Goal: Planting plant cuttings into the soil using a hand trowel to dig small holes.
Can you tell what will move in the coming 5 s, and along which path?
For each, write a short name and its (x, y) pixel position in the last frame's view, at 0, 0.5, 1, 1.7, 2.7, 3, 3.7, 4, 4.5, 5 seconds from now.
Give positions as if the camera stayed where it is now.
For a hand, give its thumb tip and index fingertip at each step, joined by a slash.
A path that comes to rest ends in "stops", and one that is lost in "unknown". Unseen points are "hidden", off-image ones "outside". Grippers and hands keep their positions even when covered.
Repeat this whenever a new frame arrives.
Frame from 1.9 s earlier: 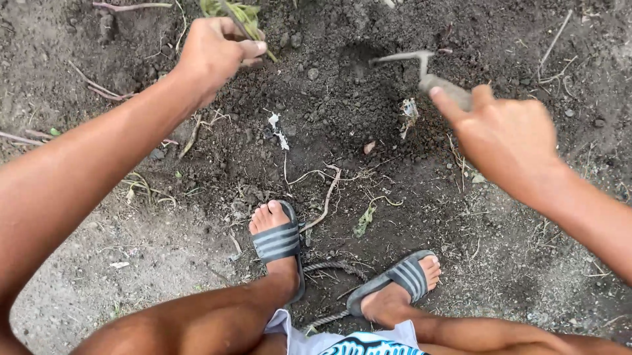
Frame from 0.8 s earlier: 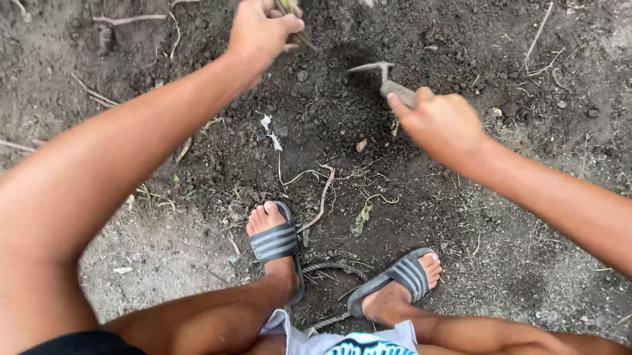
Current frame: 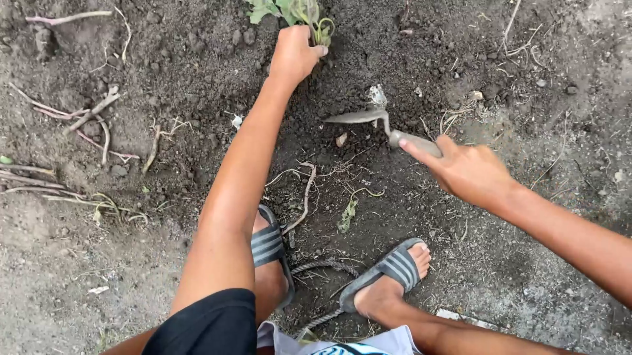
metal hand trowel: (383, 123) (381, 93) (412, 61) (403, 93) (384, 55) (391, 35) (366, 75) (354, 69) (365, 63) (367, 48)
leafy green cutting bunch: (301, 14) (301, 14) (299, 14) (314, 10) stops
left hand: (325, 50)/(308, 50) (327, 49)/(311, 56) (324, 43)/(318, 43) (344, 80)/(303, 32) (349, 64)/(323, 9) (343, 64)/(314, 20) (339, 81)/(322, 46) (332, 81)/(317, 45) (339, 72)/(316, 38) (339, 72)/(317, 41)
right hand: (456, 159)/(401, 139) (420, 132)/(399, 105) (434, 121)/(421, 83) (439, 142)/(417, 110) (412, 107)/(390, 71) (413, 92)/(403, 60) (401, 118)/(387, 92) (400, 125)/(378, 81) (409, 115)/(387, 76) (398, 115)/(382, 74)

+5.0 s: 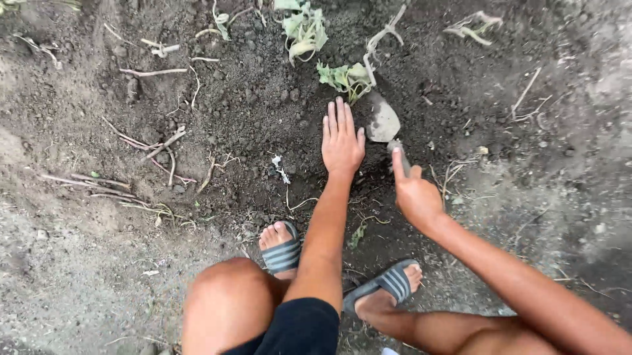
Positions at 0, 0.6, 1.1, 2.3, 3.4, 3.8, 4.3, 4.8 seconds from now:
metal hand trowel: (386, 128) (386, 138) (324, 262) (107, 280) (87, 241) (142, 204) (180, 182) (232, 134)
left hand: (361, 128)/(345, 102) (379, 202)/(353, 172) (302, 287)/(268, 256) (113, 298)/(93, 247) (122, 254)/(135, 215) (94, 183)/(124, 161) (131, 136)/(145, 138) (147, 127)/(168, 151)
right hand: (405, 186)/(396, 151) (392, 192)/(399, 157) (333, 332)/(355, 294) (88, 352)/(136, 306) (21, 319)/(96, 274) (74, 252)/(128, 229) (118, 230)/(165, 199) (199, 193)/(222, 155)

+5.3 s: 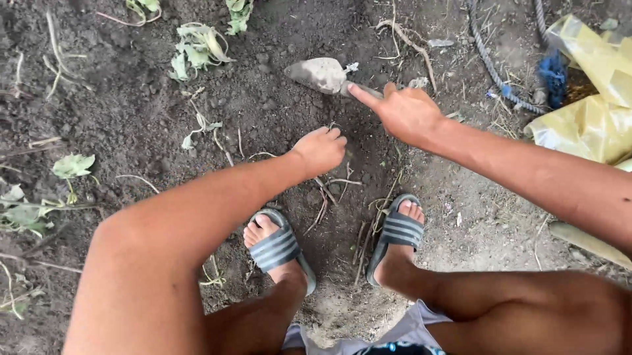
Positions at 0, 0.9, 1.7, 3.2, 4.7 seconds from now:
metal hand trowel: (333, 80) (346, 77) (312, 76) (296, 32) (278, 47)
thick bare stem cuttings: (324, 188) (322, 197) (259, 88) (242, 71) (232, 76)
left hand: (323, 160)/(331, 154) (300, 195)/(322, 178) (267, 101)/(264, 105) (247, 88)/(243, 90) (235, 82)/(225, 80)
right hand: (408, 107)/(350, 84) (404, 81)/(361, 67) (352, 100)/(329, 79) (360, 50)/(315, 42) (333, 55)/(291, 50)

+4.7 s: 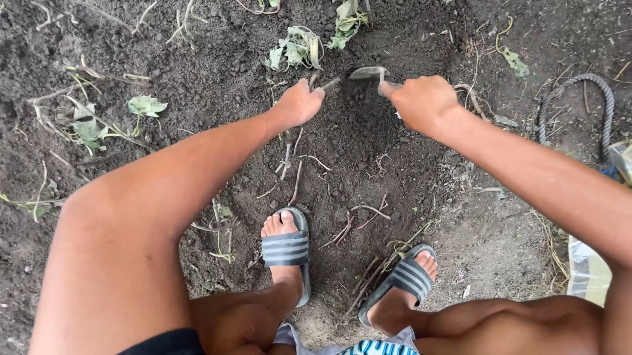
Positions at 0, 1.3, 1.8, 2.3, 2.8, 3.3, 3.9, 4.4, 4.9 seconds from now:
metal hand trowel: (376, 76) (380, 78) (393, 64) (391, 105) (383, 97) (406, 123) (411, 124) (415, 128) (419, 89)
thick bare stem cuttings: (321, 85) (318, 75) (331, 75) (337, 62) (335, 63) (351, 71) (347, 86) stops
left hand: (322, 91)/(311, 86) (314, 84)/(311, 89) (327, 82)/(324, 79) (335, 77)/(337, 78) (336, 81)/(340, 76) (354, 83)/(357, 78) (347, 92)/(345, 83) stops
right hand: (423, 99)/(384, 83) (413, 112)/(409, 105) (445, 94)/(401, 73) (443, 124)/(398, 112) (422, 128)/(387, 106) (457, 154)/(414, 133) (479, 164)/(419, 135) (469, 162)/(425, 140) (457, 138)/(425, 102)

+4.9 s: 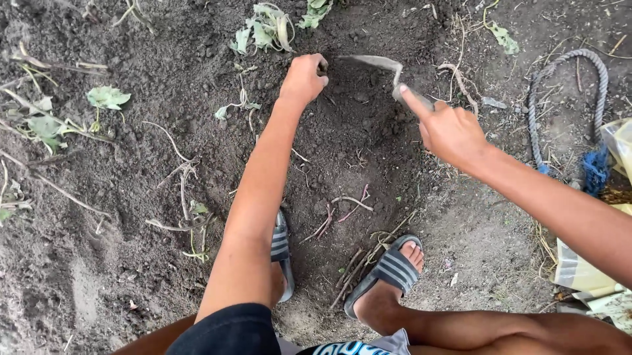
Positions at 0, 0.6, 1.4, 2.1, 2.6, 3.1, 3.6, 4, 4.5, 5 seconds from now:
metal hand trowel: (395, 71) (379, 61) (386, 66) (399, 96) (403, 90) (369, 86) (373, 75) (361, 77) (385, 73) (383, 69)
thick bare stem cuttings: (322, 67) (326, 66) (340, 62) (340, 62) (336, 58) stops
left hand: (323, 79)/(324, 71) (329, 76)/(325, 60) (346, 84)/(326, 51) (348, 95)/(323, 61) (333, 72)/(331, 62) (331, 74)/(333, 62) (344, 92)/(317, 62) (341, 94)/(326, 60) (348, 93)/(320, 63) (351, 98)/(318, 73)
right hand: (436, 124)/(401, 86) (435, 106)/(386, 76) (442, 114)/(392, 83) (448, 135)/(404, 107) (450, 138)/(423, 103) (414, 134)/(379, 103) (416, 131)/(392, 88) (405, 124)/(379, 90) (427, 124)/(404, 84) (430, 119)/(404, 83)

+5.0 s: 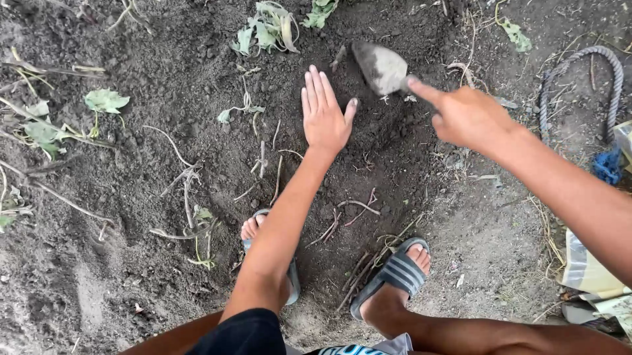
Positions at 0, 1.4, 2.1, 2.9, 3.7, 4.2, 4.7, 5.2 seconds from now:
metal hand trowel: (388, 73) (368, 78) (427, 156) (431, 155) (445, 168) (440, 172) (391, 147) (370, 193)
thin curved bare stem cuttings: (358, 204) (358, 204) (358, 204) (378, 203) (391, 194) (380, 160) (371, 155) (363, 212)
left hand: (353, 100)/(319, 74) (361, 119)/(334, 93) (365, 140)/(351, 121) (377, 207)/(362, 188) (387, 178)/(390, 198) (406, 183)/(399, 174) (391, 177)/(399, 172) (374, 231)/(378, 228)
right hand: (437, 125)/(410, 87) (410, 125)/(387, 86) (469, 200)/(449, 165) (481, 195)/(447, 163) (497, 208)/(467, 166) (493, 212)/(460, 168) (458, 163)/(405, 132) (430, 202)/(382, 185)

